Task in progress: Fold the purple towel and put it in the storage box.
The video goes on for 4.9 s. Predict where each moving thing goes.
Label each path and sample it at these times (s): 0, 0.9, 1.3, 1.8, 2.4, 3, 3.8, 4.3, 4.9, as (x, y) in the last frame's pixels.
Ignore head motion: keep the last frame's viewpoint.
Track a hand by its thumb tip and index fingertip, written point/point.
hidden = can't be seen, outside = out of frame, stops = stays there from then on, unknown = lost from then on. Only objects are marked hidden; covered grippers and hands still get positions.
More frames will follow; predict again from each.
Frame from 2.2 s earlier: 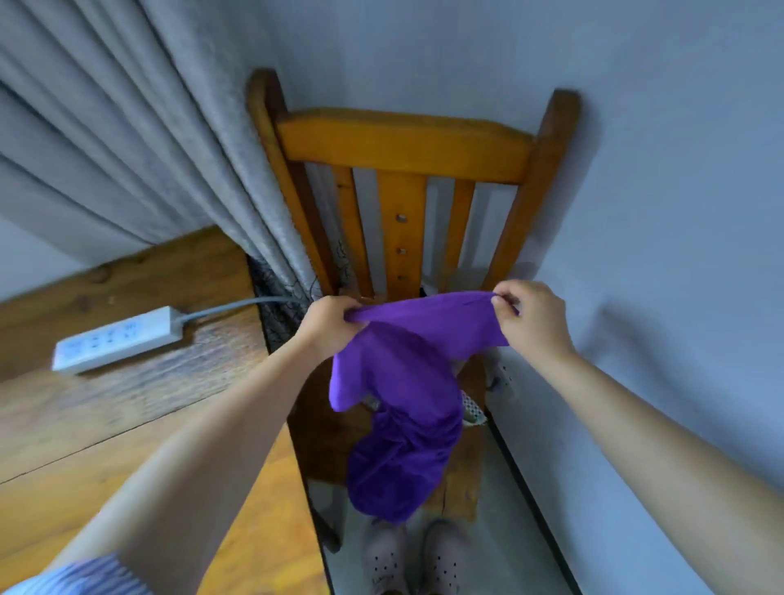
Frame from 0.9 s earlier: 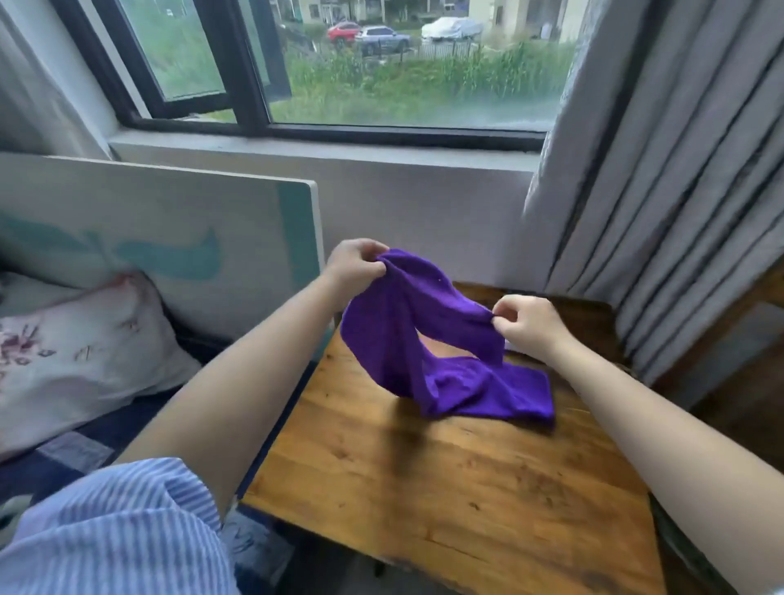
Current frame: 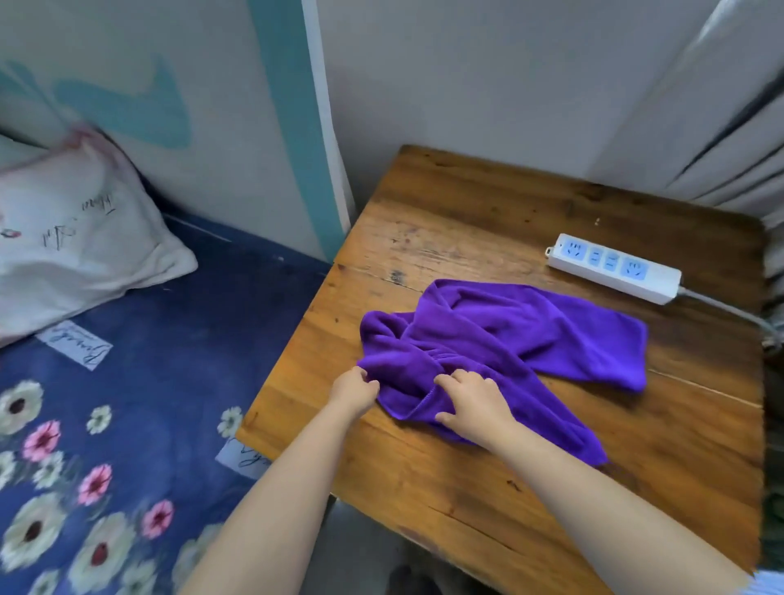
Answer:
purple towel: (490, 337) (463, 374) (472, 395) (472, 398) (466, 312) (425, 233) (422, 393) (429, 388) (434, 372)
left hand: (372, 379)/(363, 373) (371, 344)/(368, 351) (364, 359)/(369, 363) (374, 362)/(372, 366) (402, 146)/(402, 145) (322, 234)/(319, 235) (285, 440)/(285, 435) (355, 333)/(355, 339) (371, 272)/(377, 256)
right hand: (437, 405)/(435, 375) (462, 346)/(474, 326) (502, 495)/(496, 500) (500, 409)/(506, 416) (596, 173)/(597, 166) (537, 273)/(541, 273) (527, 507)/(517, 516) (557, 343)/(539, 345) (529, 305)/(534, 282)

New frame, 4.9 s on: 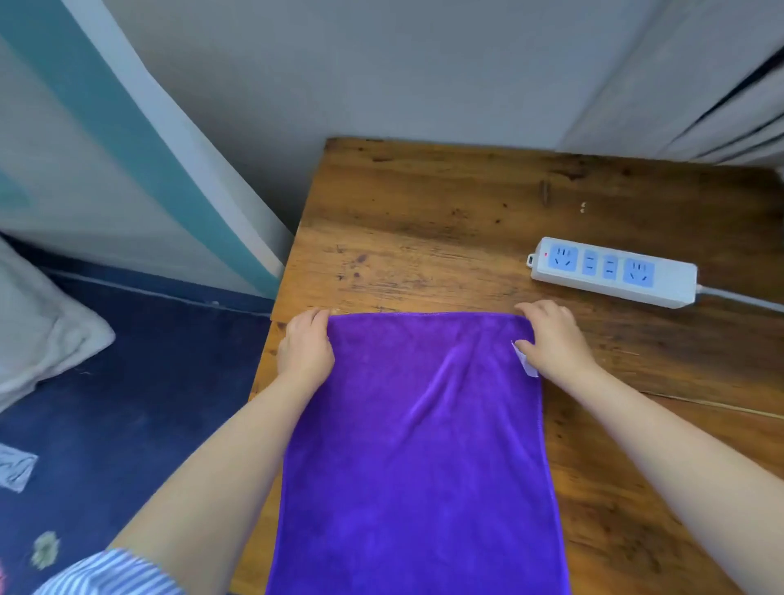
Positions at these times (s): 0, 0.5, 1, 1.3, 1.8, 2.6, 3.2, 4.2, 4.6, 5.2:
purple towel: (419, 448) (419, 464) (417, 478) (418, 467) (404, 486) (382, 451) (412, 208) (502, 267) (517, 310) (482, 261)
left hand: (317, 332)/(322, 304) (330, 340)/(333, 339) (304, 351)/(302, 355) (334, 358)/(334, 355) (290, 357)/(270, 369) (261, 282)/(253, 279) outside/(75, 17) outside (154, 50)/(202, 53) (175, 0)/(172, 17)
right hand: (519, 337)/(519, 302) (517, 360)/(513, 369) (515, 358)/(515, 360) (505, 356)/(502, 358) (512, 356)/(514, 360) (573, 327)/(582, 326) unknown

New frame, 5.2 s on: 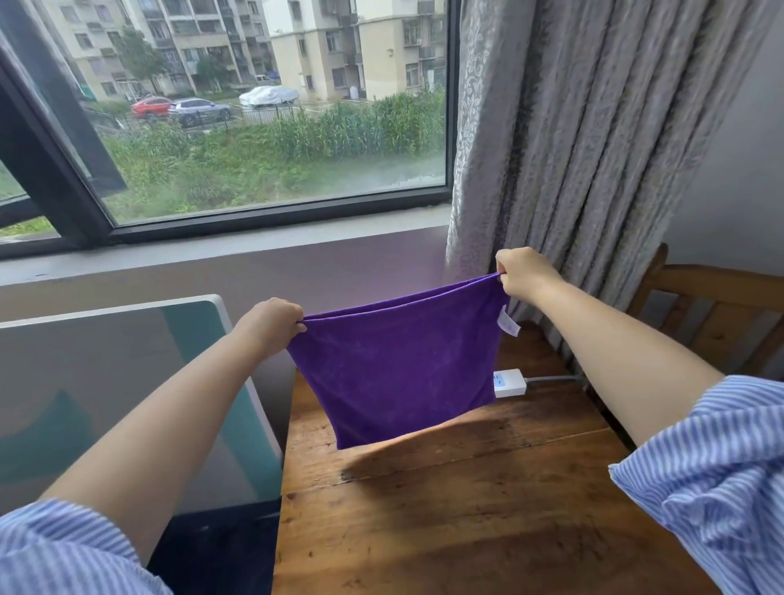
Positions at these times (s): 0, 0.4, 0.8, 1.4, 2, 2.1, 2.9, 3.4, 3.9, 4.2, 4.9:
purple towel: (404, 364) (389, 368) (399, 329) (413, 329) (359, 338) (353, 323) (377, 489) (379, 512) (385, 496) (386, 499) (385, 486)
left hand: (301, 317)/(290, 321) (288, 308)/(271, 313) (274, 259)/(267, 260) (285, 266)/(273, 268) (242, 295)/(250, 294) (232, 286)/(240, 285) (283, 549)/(290, 548) (292, 531)/(289, 536) (295, 467)/(297, 476) (297, 464)/(298, 474) (296, 459)/(296, 469)
right hand: (509, 275)/(504, 276) (496, 290)/(496, 290) (513, 221)/(503, 206) (517, 251)/(509, 242) (454, 246)/(442, 240) (444, 236)/(431, 231) (491, 489)/(485, 486) (483, 486)/(474, 486) (457, 430)/(455, 434) (452, 431)/(454, 435) (447, 415)/(449, 418)

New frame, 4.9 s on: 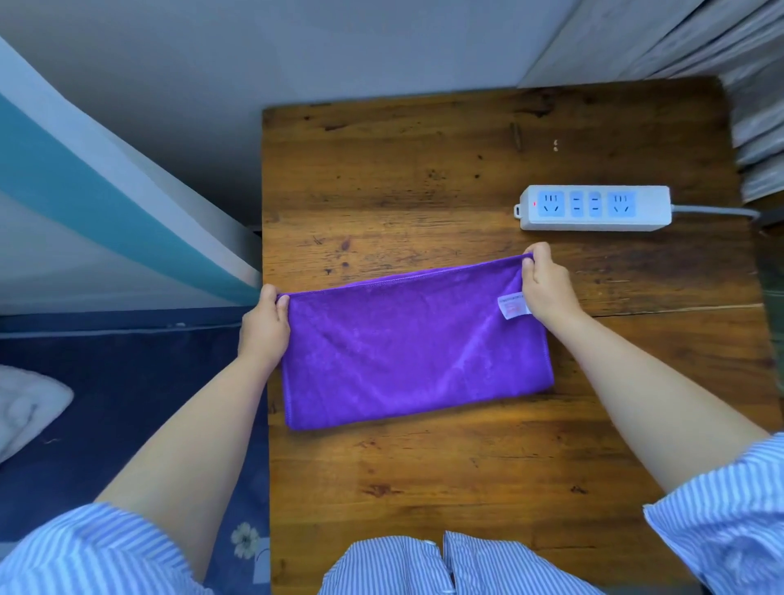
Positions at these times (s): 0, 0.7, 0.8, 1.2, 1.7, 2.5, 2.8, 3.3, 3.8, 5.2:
purple towel: (414, 343) (409, 341) (409, 340) (409, 340) (410, 341) (388, 353) (368, 367) (373, 356) (369, 349) (332, 352)
left hand: (282, 292)/(284, 302) (360, 360)/(346, 327) (385, 366)/(368, 330) (335, 392)/(311, 355) (393, 349)/(370, 306) (330, 358)/(318, 332) (350, 323)/(356, 314) (380, 329)/(362, 317) (418, 372)/(388, 329) (287, 352)/(276, 317)
right hand: (524, 255)/(523, 256) (462, 332)/(461, 306) (430, 380)/(421, 349) (490, 383)/(493, 351) (506, 364)/(540, 342) (456, 365)/(469, 369) (421, 375)/(424, 381) (410, 401)/(412, 390) (473, 396)/(451, 367) (358, 384)/(349, 345)

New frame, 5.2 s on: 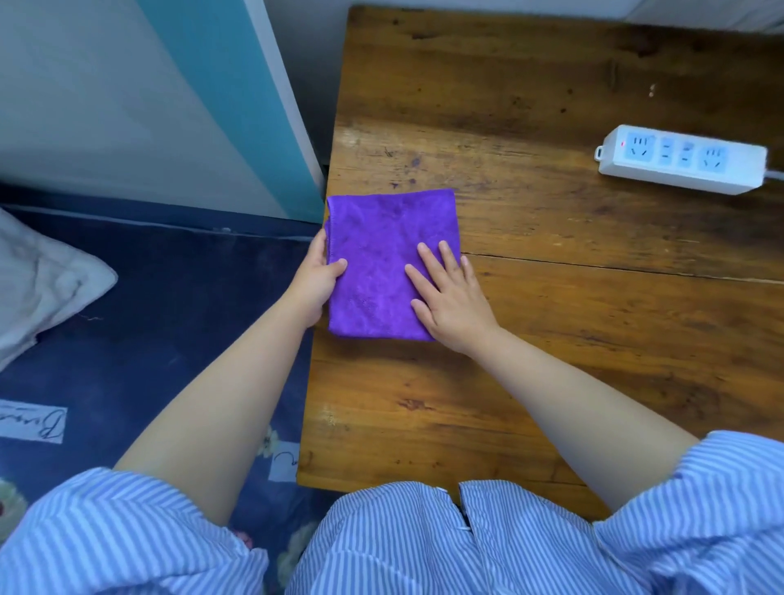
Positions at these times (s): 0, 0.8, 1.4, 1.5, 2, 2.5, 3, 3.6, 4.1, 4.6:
purple towel: (390, 264) (391, 265) (398, 262) (397, 261) (392, 261) (381, 381) outside outside outside outside
left hand: (346, 257)/(338, 222) (342, 291)/(315, 257) (378, 341)/(364, 301) (376, 364)/(372, 330) (377, 347)/(372, 312) (336, 459)/(328, 434) outside outside outside outside
right hand: (412, 297)/(408, 260) (408, 265)/(406, 226) (440, 323)/(435, 293) (467, 374)/(450, 342) (445, 314)/(434, 303) (448, 370)/(430, 357) outside outside outside outside

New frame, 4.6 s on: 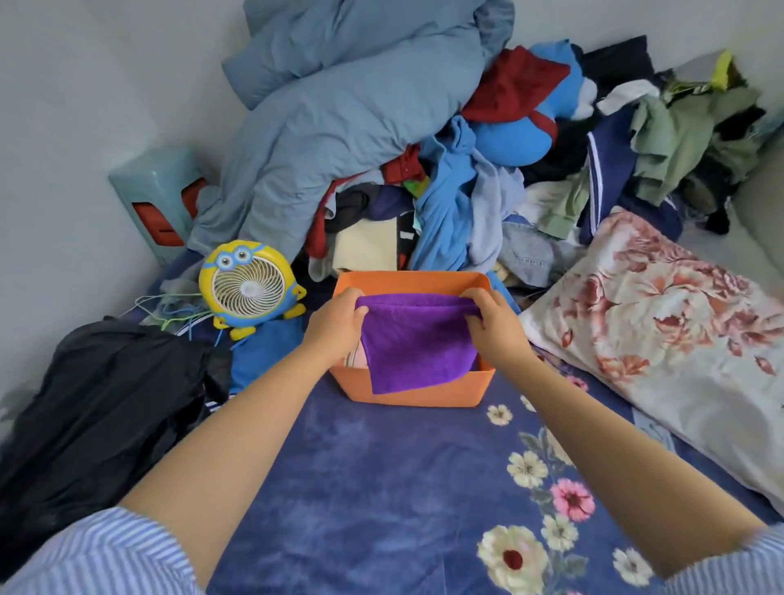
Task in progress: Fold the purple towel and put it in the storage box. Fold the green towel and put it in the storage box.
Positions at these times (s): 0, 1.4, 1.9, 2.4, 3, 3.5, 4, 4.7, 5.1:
purple towel: (416, 341) (437, 351) (439, 352) (440, 341) (440, 341) (440, 341) hidden hidden hidden
left hand: (361, 304)/(358, 298) (427, 349)/(424, 333) (431, 346)/(427, 328) (422, 307)/(423, 301) (428, 269)/(429, 256) outside unknown
right hand: (474, 318)/(462, 296) (440, 347)/(445, 333) (442, 344)/(445, 327) (450, 312)/(450, 301) (497, 259)/(493, 247) unknown

